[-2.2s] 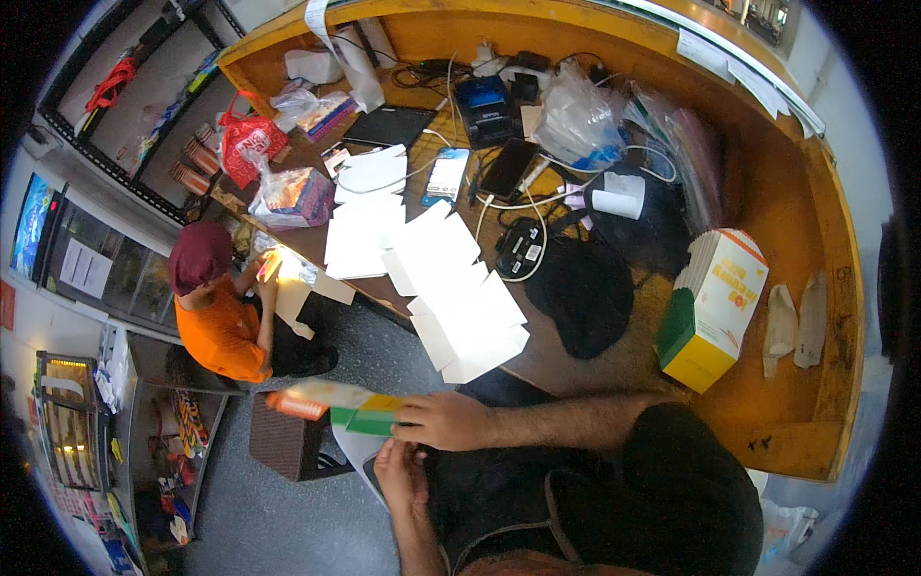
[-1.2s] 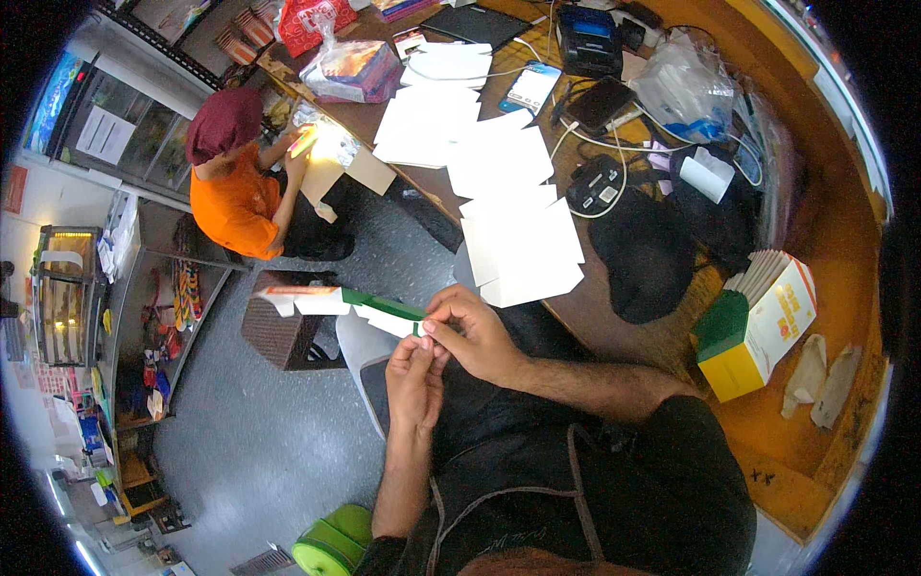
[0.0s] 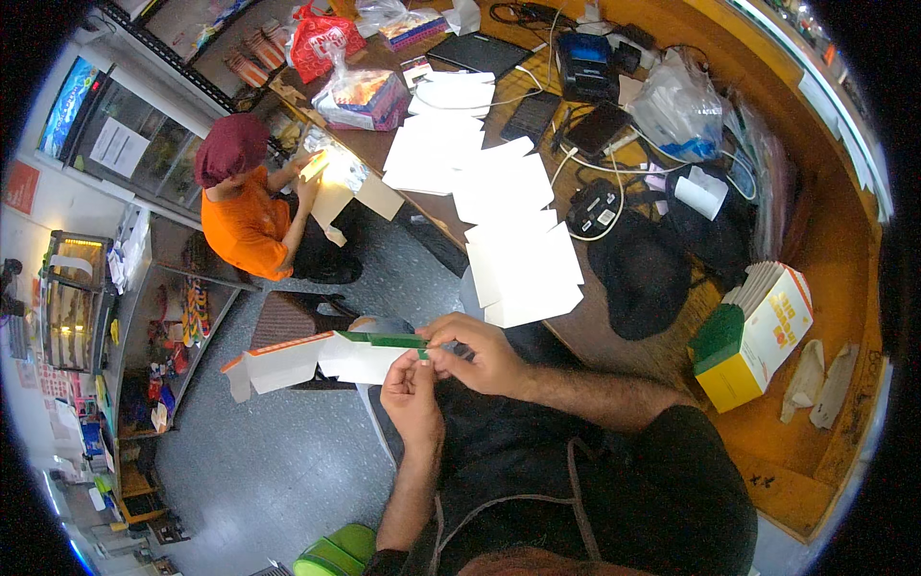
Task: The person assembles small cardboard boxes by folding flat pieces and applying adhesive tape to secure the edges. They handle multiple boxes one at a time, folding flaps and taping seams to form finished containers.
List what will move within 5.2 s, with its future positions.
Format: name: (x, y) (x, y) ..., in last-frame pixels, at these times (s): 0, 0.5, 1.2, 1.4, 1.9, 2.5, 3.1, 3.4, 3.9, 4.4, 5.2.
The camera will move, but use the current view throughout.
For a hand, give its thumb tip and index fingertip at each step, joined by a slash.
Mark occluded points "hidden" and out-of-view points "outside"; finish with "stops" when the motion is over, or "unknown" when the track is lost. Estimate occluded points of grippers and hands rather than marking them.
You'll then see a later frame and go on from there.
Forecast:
printed cardboard food box: (331, 356) (357, 356) (363, 320) (395, 341) (402, 324) (392, 334) (402, 337) (404, 329) (368, 364) (360, 362) (372, 361)
left hand: (423, 359)/(419, 346) (439, 354)/(438, 346) (420, 350)/(418, 334) (374, 352)/(387, 331) (422, 351)/(409, 333) (419, 363)/(413, 356) (439, 353)/(438, 342) (443, 353)/(441, 334) (421, 373)/(410, 356) (399, 375)/(395, 366) (389, 376)/(389, 355)
right hand: (431, 358)/(433, 348) (444, 355)/(442, 344) (452, 351)/(434, 323) (449, 351)/(429, 324) (460, 341)/(455, 327) (451, 353)/(450, 348) (448, 344)/(461, 342) (450, 341)/(461, 338) (434, 372)/(424, 361) (428, 392)/(432, 379) (423, 408)/(414, 386)

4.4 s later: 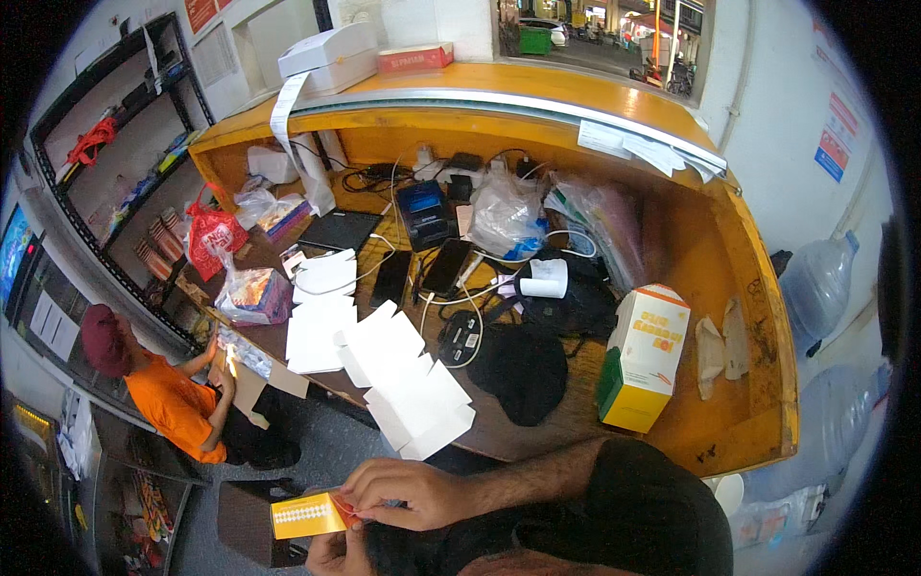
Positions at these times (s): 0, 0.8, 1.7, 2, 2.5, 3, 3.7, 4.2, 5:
printed cardboard food box: (311, 516) (320, 513) (320, 504) (319, 494) (338, 517) (323, 501) (326, 506) (320, 528) (348, 559)
left hand: (350, 521)/(344, 516) (342, 524)/(336, 508) (384, 502)/(349, 496) (372, 507)/(360, 505) (349, 505)/(345, 501) (353, 501)/(356, 502) (348, 506)/(344, 494) (343, 514)/(330, 506) (312, 540)/(319, 505)
right hand: (368, 522)/(368, 511) (370, 535)/(355, 520) (359, 482)/(359, 475) (360, 467)/(360, 459) (366, 504)/(359, 492) (358, 492)/(365, 487) (362, 505)/(367, 495) (362, 515)/(361, 506) (385, 531)/(333, 499)

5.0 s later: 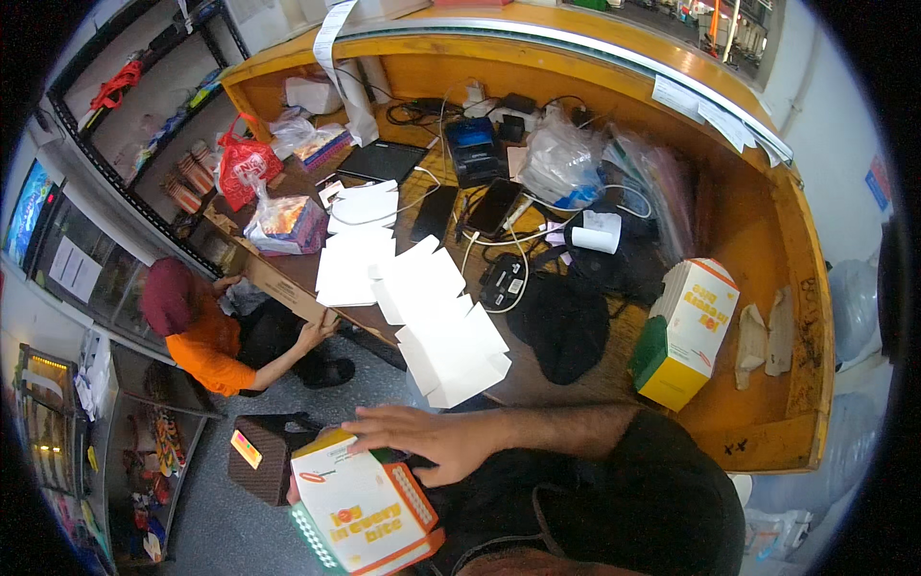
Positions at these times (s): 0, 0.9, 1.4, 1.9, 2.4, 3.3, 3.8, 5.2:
printed cardboard food box: (360, 504) (305, 470) (318, 499) (325, 493) (342, 492) (392, 489) (366, 481) (370, 425)
left hand: (325, 481)/(337, 443) (356, 464)/(338, 448) (377, 454)/(373, 448) (381, 458)/(378, 448) (396, 461)/(379, 446) (395, 469)/(400, 448) (401, 457)/(377, 444) (338, 478)/(291, 447)
right hand: (402, 477)/(353, 439) (394, 467)/(377, 446) (394, 453)/(387, 439) (389, 449)/(392, 442) (394, 442)/(399, 432) (415, 484)/(403, 476) (409, 462)/(383, 433) (408, 383)/(385, 369)

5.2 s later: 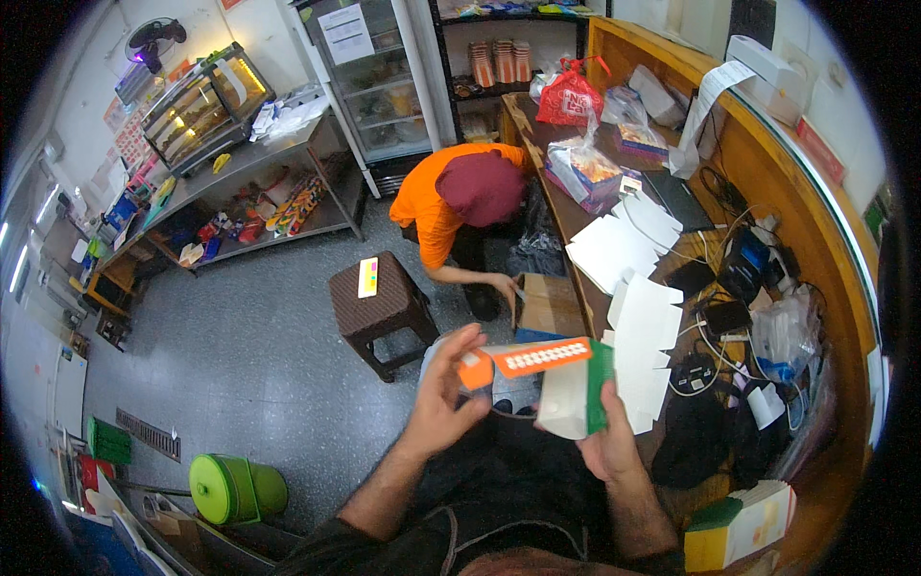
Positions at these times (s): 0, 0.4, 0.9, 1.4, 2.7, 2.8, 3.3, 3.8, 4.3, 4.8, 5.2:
printed cardboard food box: (550, 377) (527, 390) (544, 408) (536, 409) (542, 437) (543, 435) (529, 393) (529, 396) (522, 393) (501, 391) (483, 379)
left hand: (482, 389)/(469, 330) (466, 371)/(469, 360) (534, 426)/(520, 399) (527, 405)/(524, 390) (540, 404)/(540, 399) (540, 404)/(540, 399) (532, 395)/(531, 388) (539, 403)/(540, 390) (536, 404)/(534, 389) (507, 393)/(507, 371) (491, 382)/(495, 361)
right hand: (610, 378)/(587, 350) (547, 415)/(561, 365) (575, 412)/(577, 397) (564, 406)/(571, 405) (572, 390)/(574, 391) (574, 389)/(579, 390) (559, 397)/(561, 391) (563, 398)/(567, 393) (559, 403)/(560, 400) (542, 411)/(543, 404) (528, 420)/(537, 406)

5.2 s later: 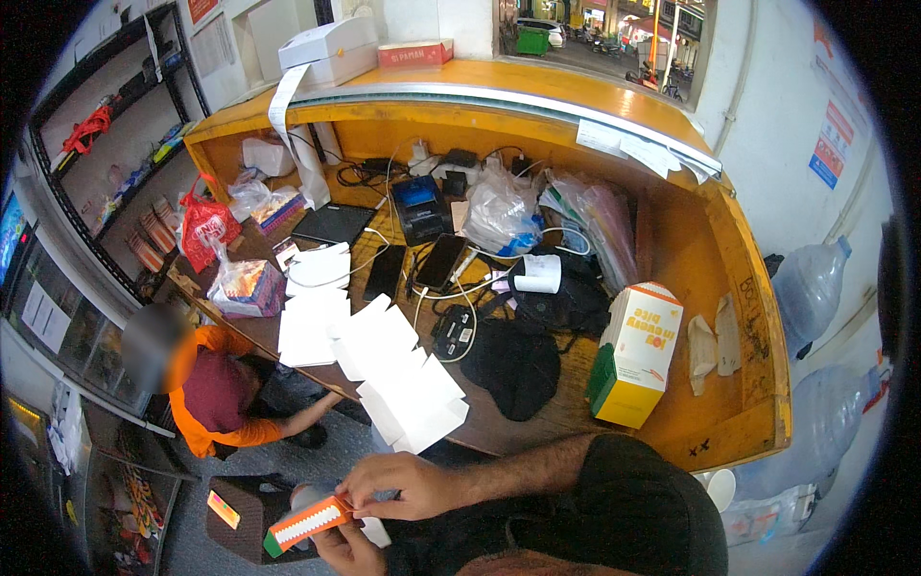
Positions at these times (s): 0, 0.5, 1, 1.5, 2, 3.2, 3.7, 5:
printed cardboard food box: (317, 521) (318, 522) (300, 492) (295, 510) (293, 474) (308, 527) (313, 529) (300, 514)
left hand: (332, 511)/(320, 494) (329, 514)/(311, 500) (368, 518)/(369, 500) (364, 510)/(349, 504) (368, 504)/(364, 501) (358, 496)/(362, 491) (358, 498)/(357, 487) (360, 517)/(362, 509)
right hand: (364, 520)/(357, 505) (366, 531)/(356, 520) (366, 488)/(336, 442) (384, 526)/(331, 492) (370, 479)/(367, 475) (365, 487)/(365, 483) (366, 489)/(366, 484) (375, 516)/(353, 497)

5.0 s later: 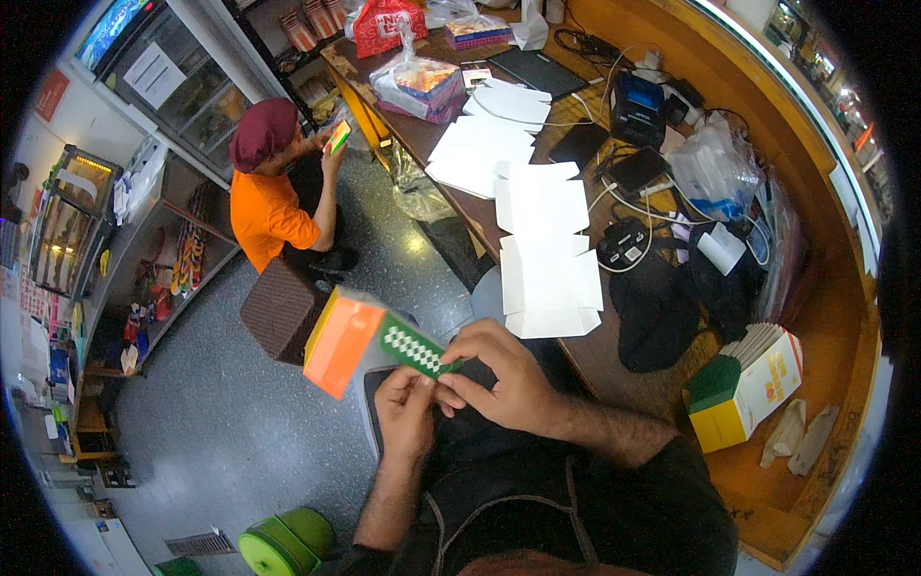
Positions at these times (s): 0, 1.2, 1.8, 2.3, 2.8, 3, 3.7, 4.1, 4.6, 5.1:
printed cardboard food box: (368, 343) (424, 406) (456, 418) (426, 375) (443, 383) (454, 403) (753, 397) (720, 382) (710, 373) (717, 374)
stack of folded food boxes: (744, 386) (744, 386) (744, 386) (744, 386) (744, 386) (744, 386) (744, 386) (739, 367) (722, 360) (726, 357)
left hand: (429, 375)/(435, 367) (346, 357)/(351, 361) (408, 368)/(398, 376) (325, 329)/(343, 335) (342, 315)/(360, 333) (384, 304)/(407, 328) (437, 302)/(472, 308) (442, 306)/(463, 313) stops
right hand: (451, 385)/(444, 354) (429, 388)/(430, 388) (428, 381)/(445, 379) (469, 340)/(431, 328) (505, 368)/(454, 374) (489, 378)/(440, 389) (726, 406)/(756, 395) (740, 348)/(746, 355) (731, 348)/(739, 337) (746, 342)/(753, 334)

